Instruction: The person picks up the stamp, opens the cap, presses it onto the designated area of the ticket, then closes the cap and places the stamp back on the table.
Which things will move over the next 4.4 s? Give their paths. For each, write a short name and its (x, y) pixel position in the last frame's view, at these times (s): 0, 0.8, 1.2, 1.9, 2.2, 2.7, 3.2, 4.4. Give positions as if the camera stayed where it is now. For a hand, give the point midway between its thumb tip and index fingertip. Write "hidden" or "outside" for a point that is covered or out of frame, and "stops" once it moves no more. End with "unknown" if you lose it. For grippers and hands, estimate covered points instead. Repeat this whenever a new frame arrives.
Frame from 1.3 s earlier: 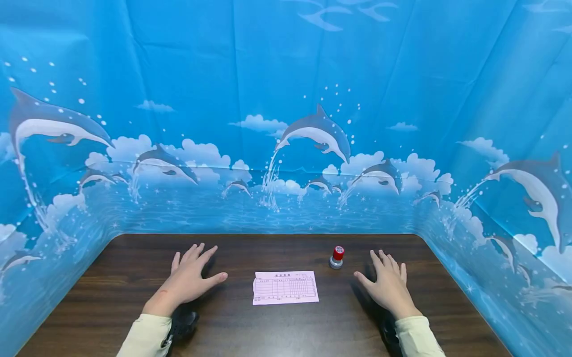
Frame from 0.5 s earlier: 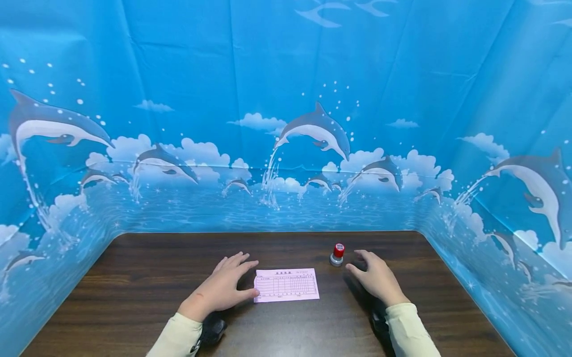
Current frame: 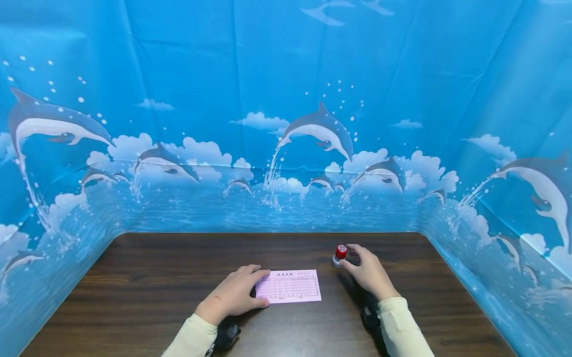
red and grey stamp: (341, 254) (339, 255) (339, 255) (339, 255) (340, 256) (338, 253) (331, 251) (307, 258)
translucent round stamp cap: (338, 263) (337, 264) (336, 264) (335, 264) (336, 264) (329, 257) (321, 254) (296, 260)
left hand: (263, 288) (263, 290) (263, 289) (263, 290) (263, 290) (263, 290) (262, 290) (273, 267)
right hand: (337, 255) (334, 253) (333, 251) (332, 254) (333, 255) (333, 254) (327, 254) (306, 259)

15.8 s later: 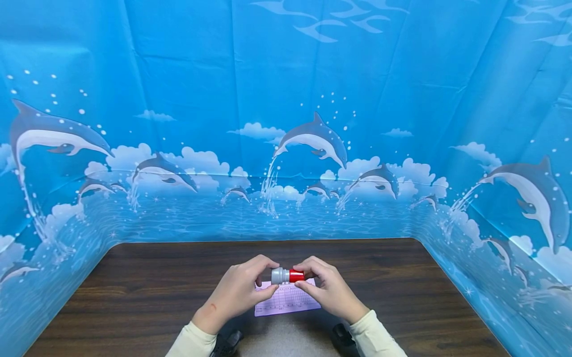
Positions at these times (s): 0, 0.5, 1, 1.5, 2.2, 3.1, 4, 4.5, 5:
red and grey stamp: (290, 276) (291, 276) (292, 274) (299, 267) (305, 264) (307, 265) (310, 264) stops
translucent round stamp cap: (275, 276) (275, 277) (273, 274) (264, 264) (233, 265) (222, 269) stops
left hand: (271, 278) (272, 280) (269, 275) (261, 264) (228, 264) (215, 270) (215, 270) (256, 290) (260, 298)
right hand: (286, 279) (286, 278) (288, 277) (295, 271) (302, 267) (305, 268) (308, 266) stops

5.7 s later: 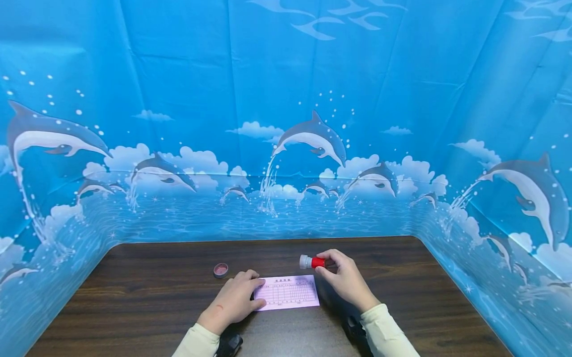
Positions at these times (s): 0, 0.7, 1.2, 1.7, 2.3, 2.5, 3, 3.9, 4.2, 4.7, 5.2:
red and grey stamp: (312, 262) (313, 263) (313, 264) (313, 266) (314, 267) (315, 266) (314, 267) (313, 267) (312, 268) (309, 273) (309, 281)
right hand: (310, 265) (310, 267) (311, 266) (310, 267) (307, 266) (308, 267) (306, 266) (303, 266) (303, 268) (299, 274) (298, 282)

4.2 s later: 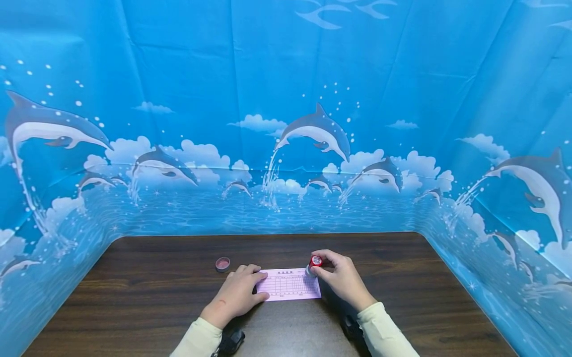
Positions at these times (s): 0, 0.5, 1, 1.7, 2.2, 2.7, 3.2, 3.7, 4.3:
red and grey stamp: (315, 264) (311, 269) (311, 277) stops
right hand: (305, 264) (301, 270) (300, 278) stops

